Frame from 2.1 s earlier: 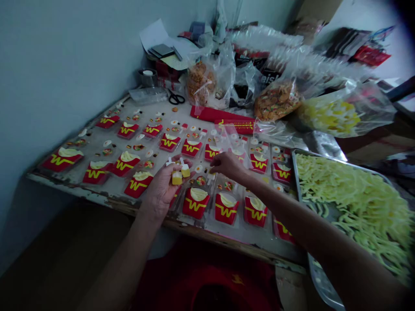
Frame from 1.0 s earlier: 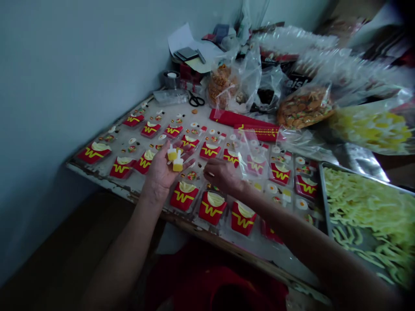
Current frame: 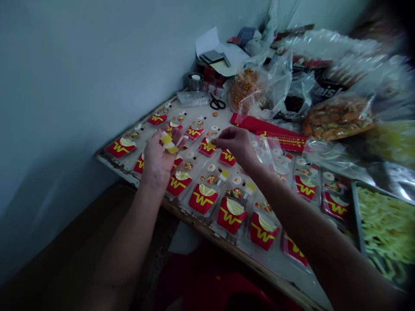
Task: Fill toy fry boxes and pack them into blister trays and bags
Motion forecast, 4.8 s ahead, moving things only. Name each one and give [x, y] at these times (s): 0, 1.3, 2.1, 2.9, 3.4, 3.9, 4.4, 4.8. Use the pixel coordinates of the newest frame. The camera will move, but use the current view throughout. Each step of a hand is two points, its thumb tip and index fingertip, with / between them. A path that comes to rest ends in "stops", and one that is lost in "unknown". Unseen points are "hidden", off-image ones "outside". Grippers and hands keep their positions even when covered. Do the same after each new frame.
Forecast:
bunch of yellow toy popsicles: [169, 143] [157, 184] [126, 175] hidden hidden [121, 163] [148, 167] [140, 169]
left hand: [162, 131]/[167, 127] [169, 185]/[166, 179] [136, 172]/[136, 168] [181, 192]/[185, 181] [181, 196]/[187, 185] [115, 156]/[117, 153] [149, 163]/[149, 162] [140, 160]/[141, 155]
right hand: [211, 143]/[216, 143] [189, 148]/[196, 148] [183, 144]/[181, 145] [183, 142]/[177, 143] [183, 145]/[175, 145] [167, 146]/[163, 144] [144, 162]/[151, 161] [183, 147]/[183, 148]

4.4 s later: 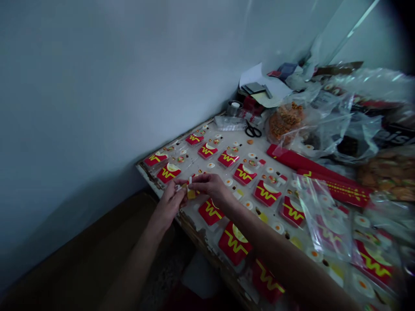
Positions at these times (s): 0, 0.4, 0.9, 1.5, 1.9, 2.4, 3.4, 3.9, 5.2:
bunch of yellow toy popsicles: [187, 190] [179, 190] [183, 182] [156, 184] [157, 179] [156, 179] hidden hidden hidden
yellow toy popsicle: hidden hidden [193, 177] [193, 156] [192, 156] [190, 156] [192, 159] [192, 159] hidden
left hand: [190, 187]/[188, 183] [181, 181]/[183, 175] [190, 179]/[185, 175] [151, 166]/[157, 167] [148, 164]/[154, 162] [150, 164]/[154, 162] [170, 159]/[168, 151] [173, 158]/[171, 151] unknown
right hand: [188, 186]/[191, 184] [221, 173]/[220, 174] [198, 174]/[196, 177] [194, 153]/[197, 157] [194, 156]/[195, 154] [191, 154]/[190, 154] [185, 142]/[183, 143] [187, 145]/[180, 147] [333, 209]/[324, 206]

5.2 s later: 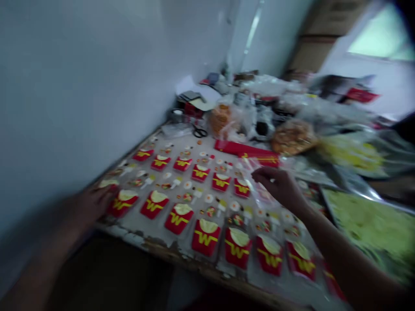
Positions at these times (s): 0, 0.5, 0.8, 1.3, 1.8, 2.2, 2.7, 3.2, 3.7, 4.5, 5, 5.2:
clear plastic bag: [257, 180] [257, 180] [257, 180] [257, 180] [255, 183] [256, 169] [251, 176] [284, 200] [258, 212] [248, 210] [251, 222] [276, 215]
right hand: [256, 178]/[253, 178] outside unknown

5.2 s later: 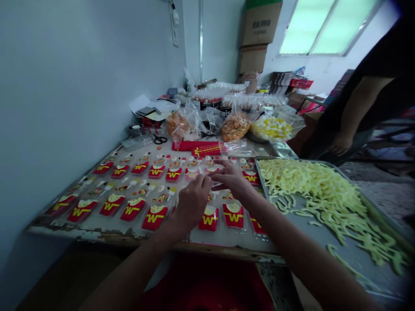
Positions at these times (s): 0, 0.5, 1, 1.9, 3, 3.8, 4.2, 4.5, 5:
clear plastic bag: [202, 186] [217, 199] [107, 210] [19, 308] [25, 282] [85, 220] [106, 199] [108, 197] [111, 192]
blister tray with red toy fry box: [66, 200] [66, 200] [66, 200] [65, 200] [64, 226] [135, 200] [145, 193] [146, 193] [148, 190]
left hand: [205, 188]/[208, 186] [211, 193]/[210, 192] [100, 199]/[85, 205] [11, 308]/outside [24, 271]/[24, 267] unknown
right hand: [208, 173]/[213, 160] [228, 181]/[221, 168] [206, 208]/[198, 205] [82, 199]/[53, 197] [78, 231]/[40, 218] [130, 212]/[132, 188] [149, 211]/[152, 184] [151, 209]/[157, 191] [152, 206]/[155, 188]

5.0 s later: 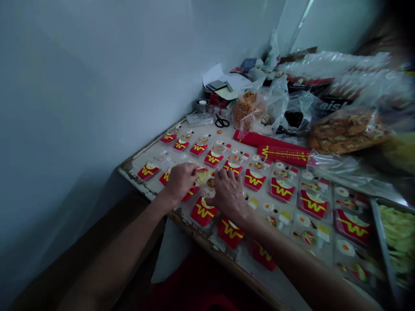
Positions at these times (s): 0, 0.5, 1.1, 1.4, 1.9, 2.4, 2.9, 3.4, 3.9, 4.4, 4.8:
clear plastic bag: [174, 168] [177, 174] [186, 181] [182, 174] [142, 156] [134, 162] stops
blister tray with red toy fry box: [206, 179] [193, 177] [186, 181] [180, 176] [141, 157] [135, 162] stops
clear plastic bag: hidden hidden hidden hidden hidden [351, 155] [364, 154] [336, 143] [61, 215] [90, 219] [93, 213]
blister tray with red toy fry box: [152, 168] [152, 168] [152, 168] [152, 168] [152, 168] [152, 168] [152, 168] [152, 168] [152, 168] [153, 168] [143, 158]
left hand: [194, 172]/[197, 173] [188, 178]/[190, 177] [188, 191]/[182, 169] [170, 190]/[174, 161] [139, 158]/[136, 153] [235, 166]/[239, 155] [332, 155]/[317, 148] [243, 151]/[233, 145] [28, 240]/[23, 241] [60, 240]/[59, 241] [65, 238]/[62, 237]
right hand: [207, 199]/[214, 181] [200, 185]/[210, 168] [198, 181]/[202, 183] [198, 161]/[199, 165] [232, 181]/[234, 181] [302, 202]/[299, 210] [378, 231]/[374, 204] [371, 153]/[353, 148] [163, 171]/[148, 161] [158, 179]/[145, 167] [146, 172]/[133, 150]

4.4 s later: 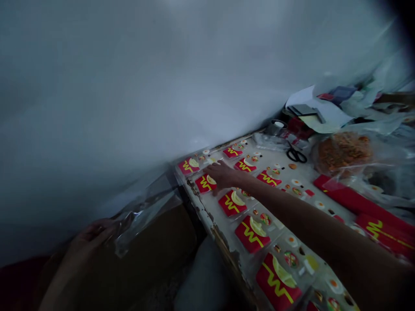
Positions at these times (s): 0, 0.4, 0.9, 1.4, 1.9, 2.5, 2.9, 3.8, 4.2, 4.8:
clear plastic bag: [146, 216] [151, 210] [235, 235] [380, 268] outside [413, 253] [408, 245] outside outside outside
blister tray with red toy fry box: [211, 180] [215, 171] [284, 221] [355, 272] [331, 249] [320, 243] [324, 244] [320, 235] [320, 235] [331, 246]
left hand: [117, 227]/[114, 223] [122, 226]/[117, 220] [207, 220]/[200, 212] [303, 235]/[281, 218] [360, 235]/[354, 228] [370, 243]/[363, 244] [354, 253]/[349, 238] [344, 244]/[343, 227] [355, 240]/[348, 237] [396, 269]/[390, 265]
right hand: [213, 195]/[203, 175] [213, 187]/[210, 158] [293, 249]/[287, 204] [393, 309]/[385, 253] [366, 284]/[373, 250] [347, 274]/[382, 239] [364, 298]/[393, 259] [374, 308]/[398, 282] [383, 307]/[410, 285] outside

